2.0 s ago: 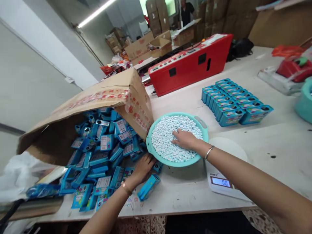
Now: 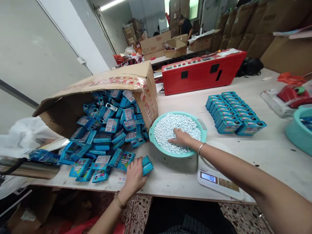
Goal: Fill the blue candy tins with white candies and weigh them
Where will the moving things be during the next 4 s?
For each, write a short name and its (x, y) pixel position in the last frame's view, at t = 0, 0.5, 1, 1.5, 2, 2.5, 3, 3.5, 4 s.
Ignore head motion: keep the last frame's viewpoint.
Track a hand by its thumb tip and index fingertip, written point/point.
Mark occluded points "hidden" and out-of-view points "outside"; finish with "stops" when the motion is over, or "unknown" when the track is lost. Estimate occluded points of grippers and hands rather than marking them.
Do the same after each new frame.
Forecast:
blue candy tin: (147, 169) (166, 135) (171, 130) (172, 132) (168, 136) (172, 131) (172, 130) (169, 134) (168, 135)
blue candy tin: (145, 162) (162, 130) (168, 126) (167, 128) (165, 131) (168, 127) (169, 125) (165, 129) (164, 131)
left hand: (142, 174)/(143, 158) (166, 141)/(156, 127) (171, 136)/(163, 124) (170, 137)/(163, 124) (169, 140)/(160, 129) (171, 137)/(164, 124) (172, 135)/(165, 123) (170, 138)/(160, 125) (168, 140)/(160, 127)
right hand: (169, 139)/(174, 132) (175, 120)/(177, 120) (176, 109)/(174, 115) (171, 109)/(166, 114) (168, 126)/(169, 127) (171, 115)/(171, 119) (172, 106)/(168, 114) (174, 119)/(172, 121) (173, 121)/(175, 123)

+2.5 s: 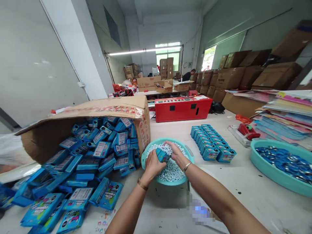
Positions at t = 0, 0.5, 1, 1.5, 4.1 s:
blue candy tin: (163, 157) (164, 156) (161, 160) (159, 161) (156, 165)
left hand: (163, 163)/(157, 150) (165, 161)/(157, 149) (162, 165)/(153, 151) (160, 166)/(153, 153) (160, 169)/(159, 155)
right hand: (164, 141)/(163, 145) (165, 133)/(161, 141) (166, 145)/(164, 147) (165, 147)/(167, 150) (169, 150)/(170, 153)

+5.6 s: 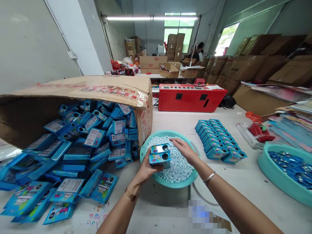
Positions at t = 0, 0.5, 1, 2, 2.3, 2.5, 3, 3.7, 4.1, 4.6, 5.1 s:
blue candy tin: (160, 159) (163, 162) (139, 187) (150, 197) (150, 197) (150, 197) (156, 204) (228, 188) (221, 182) stops
blue candy tin: (160, 150) (177, 154) (217, 177) (216, 173) (216, 173) (216, 173) (221, 171) (236, 163) (241, 164) stops
left hand: (165, 167)/(156, 146) (165, 171)/(164, 150) (140, 190)/(135, 183) (153, 205)/(145, 184) (154, 204)/(145, 184) (154, 204)/(145, 184) (157, 209)/(151, 194) (217, 189)/(217, 169) (204, 193)/(203, 175) (150, 216)/(138, 197) (151, 212)/(143, 195)
right hand: (171, 141)/(171, 140) (183, 154)/(178, 148) (225, 179)/(221, 170) (162, 166)/(161, 152) (163, 163)/(163, 152) (177, 158)/(175, 151) (222, 174)/(219, 164) (248, 171)/(243, 163) (245, 166)/(241, 161) (160, 166)/(160, 151) (164, 155)/(165, 155)

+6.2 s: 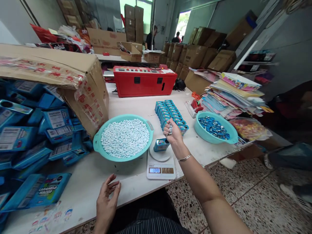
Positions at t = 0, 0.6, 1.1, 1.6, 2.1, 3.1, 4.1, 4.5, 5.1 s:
handful of white candies: (170, 129) (173, 131) (190, 135) (183, 135) (174, 133) (186, 135) hidden hidden hidden
left hand: (120, 183)/(113, 176) (121, 183)/(115, 176) (122, 183)/(117, 175) (137, 172)/(132, 162) (134, 176)/(131, 166) (133, 177)/(130, 168) (131, 178)/(128, 169) (130, 178)/(127, 170) (123, 182)/(120, 173)
right hand: (171, 115)/(169, 123) (175, 121)/(174, 128) (189, 127)/(191, 132) (184, 128)/(184, 132) (178, 124)/(176, 130) (188, 130)/(188, 132) (173, 130)/(171, 129) (175, 128)/(174, 128) (124, 147)/(127, 142)

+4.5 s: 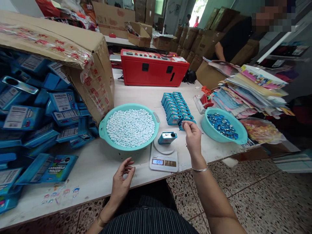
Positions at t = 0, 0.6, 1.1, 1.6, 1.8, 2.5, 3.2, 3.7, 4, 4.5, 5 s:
blue candy tin: (167, 138) (167, 138) (165, 137) (161, 139) (163, 137) (188, 125) hidden hidden hidden hidden hidden
blue candy tin: hidden hidden hidden hidden hidden (25, 174) (33, 167) (60, 172) (70, 170) (97, 160) (111, 155)
blue candy tin: (59, 168) (59, 168) (59, 168) (59, 168) (59, 168) (59, 168) (59, 168) (59, 168) (59, 168) (59, 168) (121, 157)
left hand: (134, 166)/(131, 158) (128, 169)/(124, 161) (136, 168)/(133, 159) (141, 167)/(137, 158) (141, 168)/(137, 158) (114, 167)/(108, 161) (44, 173)/(37, 161) (60, 171)/(62, 167) (70, 167)/(71, 165) (97, 163)/(91, 162) (110, 143)/(112, 144)
right hand: (185, 123)/(183, 122) (129, 136)/(132, 132) (163, 141)/(163, 130) (161, 144)/(159, 132) (164, 140)/(162, 129) (188, 130)/(186, 129) (127, 136)/(124, 128) (129, 133)/(128, 129) (130, 132)/(128, 129) stops

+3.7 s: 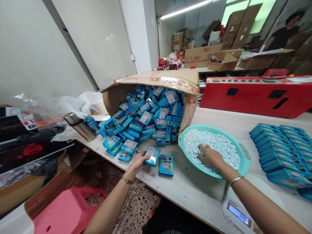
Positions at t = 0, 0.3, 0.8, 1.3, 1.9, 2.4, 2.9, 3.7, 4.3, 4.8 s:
blue candy tin: (152, 156) (157, 158) (172, 162) (181, 165) (180, 171) (170, 168) (166, 168) (160, 169) (184, 181) (187, 149)
blue candy tin: (166, 165) (166, 165) (166, 165) (183, 171) (182, 172) (172, 176) (173, 172) (176, 173) (189, 176) (186, 141)
left hand: (152, 156)/(151, 153) (157, 156)/(156, 155) (170, 164)/(166, 161) (182, 153)/(182, 155) (183, 169)/(171, 155) (177, 180)/(159, 161) (176, 181)/(153, 163) (156, 172)/(161, 165) (184, 193)/(189, 163) (190, 155)/(185, 137)
right hand: (201, 153)/(199, 149) (202, 152)/(200, 148) (204, 151)/(201, 148) (204, 152)/(200, 147) (204, 151)/(201, 147) (212, 143)/(214, 144) (212, 143)/(214, 143) (211, 142)/(214, 143) (211, 141)/(211, 142) (196, 153)/(200, 144)

